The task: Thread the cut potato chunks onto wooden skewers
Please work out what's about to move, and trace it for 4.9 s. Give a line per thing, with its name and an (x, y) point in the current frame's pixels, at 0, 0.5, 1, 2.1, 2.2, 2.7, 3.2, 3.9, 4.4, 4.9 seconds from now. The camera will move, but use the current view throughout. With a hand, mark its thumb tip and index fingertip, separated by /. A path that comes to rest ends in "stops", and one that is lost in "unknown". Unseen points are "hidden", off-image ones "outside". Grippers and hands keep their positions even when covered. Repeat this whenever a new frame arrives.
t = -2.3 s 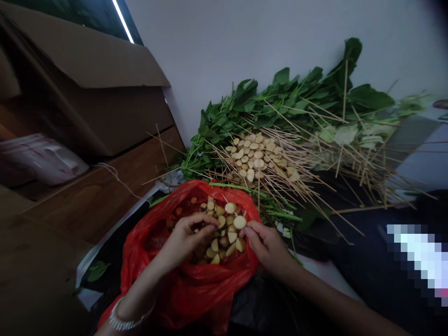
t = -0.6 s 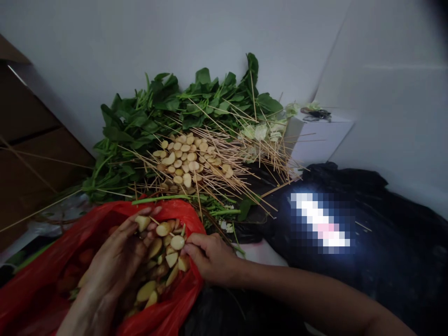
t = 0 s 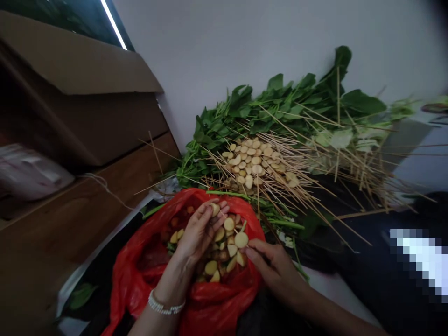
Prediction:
wooden skewer with round potato slices: (242, 240) (240, 243) (241, 243) (237, 239) (237, 239) (239, 230) (235, 236) (233, 236) stops
rounded triangular potato slice: (215, 209) (214, 210) (218, 211) (218, 216) (218, 216) (224, 206) (220, 211) (218, 212) stops
left hand: (216, 208)/(218, 202) (214, 209)/(219, 203) (219, 210)/(223, 206) (225, 212)/(230, 217) (224, 211)/(230, 216) (231, 216)/(239, 219) (227, 213)/(234, 218) (225, 215)/(234, 223) (224, 217)/(227, 222) (228, 221)/(230, 232)
right hand: (247, 250)/(249, 266) (246, 253)/(245, 267) (246, 251)/(245, 269) (243, 248)/(245, 265) (243, 247)/(245, 264) (244, 239)/(243, 253) (240, 245)/(240, 260) stops

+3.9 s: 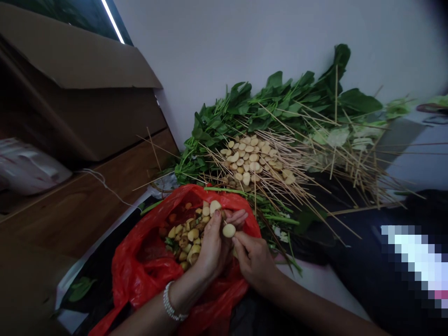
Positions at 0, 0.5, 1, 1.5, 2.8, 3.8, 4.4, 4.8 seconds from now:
wooden skewer with round potato slices: (229, 231) (229, 233) (227, 231) (227, 235) (249, 217) (243, 226) (241, 230) (238, 234)
rounded triangular potato slice: (215, 207) (213, 210) (213, 210) (212, 210) (240, 196) (231, 206) (228, 211) (224, 214)
left hand: (221, 210)/(230, 218) (221, 213)/(223, 217) (225, 216)/(227, 227) (211, 203)/(221, 210) (211, 213)/(212, 216) (207, 264)/(208, 266) (211, 196)/(214, 188) (210, 196)/(213, 192)
right hand: (236, 240)/(234, 253) (235, 241)/(238, 257) (234, 239)/(236, 255) (233, 245)/(236, 260) (253, 229)/(251, 240) (247, 239)/(242, 245) (246, 241)/(245, 255) (243, 244)/(241, 258)

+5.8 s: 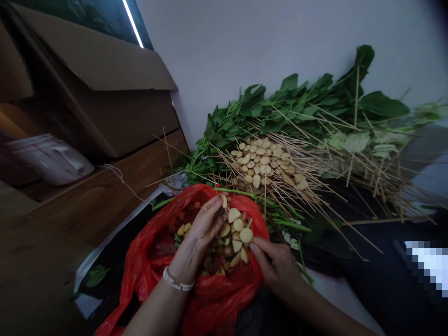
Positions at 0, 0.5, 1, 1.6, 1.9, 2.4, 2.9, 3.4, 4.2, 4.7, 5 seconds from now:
wooden skewer with round potato slices: (246, 235) (247, 232) (246, 232) (251, 224) (243, 215) (273, 167) (270, 162) (270, 162) hidden hidden hidden
rounded triangular potato slice: (234, 215) (235, 213) (233, 213) (239, 201) (228, 195) (253, 155) hidden hidden hidden hidden hidden
small oval potato slice: (224, 201) (229, 203) (227, 203) (232, 192) (221, 187) (245, 149) hidden hidden hidden hidden hidden
thin wooden skewer: hidden hidden hidden hidden hidden hidden hidden hidden hidden (349, 199) (333, 212)
left hand: (225, 199)/(226, 195) (230, 201)/(231, 199) (229, 199)/(234, 201) (238, 206)/(242, 204) (234, 202)/(234, 201) (224, 198)/(233, 195) (224, 197)/(230, 195) (226, 198)/(232, 195) (231, 200)/(234, 199) (232, 201)/(234, 200) (235, 203)/(237, 199)
right hand: (251, 245)/(250, 260) (253, 242)/(255, 259) (251, 242)/(252, 257) (254, 235)/(251, 245) (269, 246)/(261, 248) (309, 196)/(304, 204) (304, 157)/(300, 161) (324, 165)/(317, 164) (358, 219)/(352, 221) (380, 214)/(373, 217) (356, 227)/(344, 226)

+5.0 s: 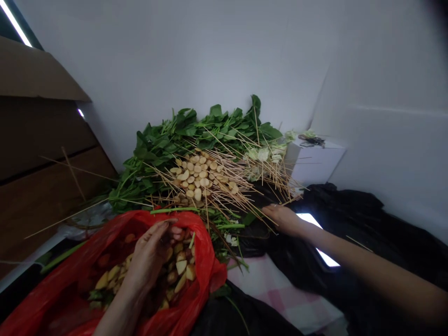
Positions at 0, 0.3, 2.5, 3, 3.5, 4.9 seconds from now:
thin wooden skewer: (258, 209) (265, 216) (279, 277) (201, 265) (212, 253) (224, 259)
right hand: (271, 216)/(265, 218) (275, 226)/(266, 226) (270, 331)/(261, 328) (176, 302)/(156, 296) (187, 273)/(179, 266) (195, 276)/(179, 272)

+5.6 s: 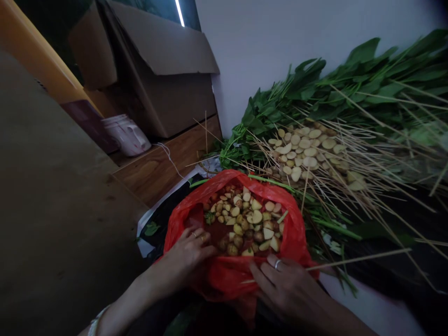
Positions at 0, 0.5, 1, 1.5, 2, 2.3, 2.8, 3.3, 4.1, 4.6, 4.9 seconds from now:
thin wooden skewer: (326, 266) (308, 274) (332, 275) (328, 272) (357, 256) (369, 257) (357, 262) (359, 265) (336, 248) (310, 241) (301, 249)
pale potato wedge: hidden hidden hidden hidden (246, 210) (266, 189) (268, 196) (271, 196) (259, 194) (259, 195) (260, 198)
right hand: (257, 284)/(252, 264) (273, 293)/(260, 286) (264, 266)/(258, 248) (263, 263)/(258, 246) (296, 235)/(282, 215) (308, 228)/(295, 210) (302, 231)/(294, 208) (302, 233)/(292, 209) (296, 232)/(291, 215) (292, 232)/(282, 231) (291, 235)/(281, 240)

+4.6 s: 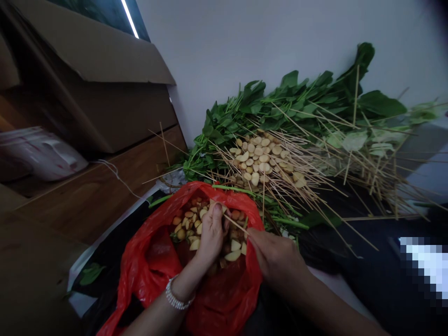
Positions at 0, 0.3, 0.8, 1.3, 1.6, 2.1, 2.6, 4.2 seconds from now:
thin wooden skewer: (270, 245) (263, 255) (262, 255) (262, 254) (252, 255) (258, 251) (258, 244) (263, 239)
pale potato wedge: (220, 209) (221, 212) (222, 210) (223, 212) (223, 212) (227, 215) (239, 221) (245, 221)
left hand: (220, 204)/(229, 218) (224, 205)/(232, 220) (225, 207)/(232, 223) (225, 208)/(231, 225) (225, 209)/(233, 226) (229, 212)/(234, 231) (229, 212)/(239, 230) (198, 229)/(202, 227)
right hand: (254, 241)/(246, 241) (253, 244)/(245, 251) (254, 245)/(243, 246) (254, 246)/(241, 241) (243, 242)/(237, 256) (247, 240)/(243, 250) (249, 232)/(249, 247) (250, 228)/(247, 242)

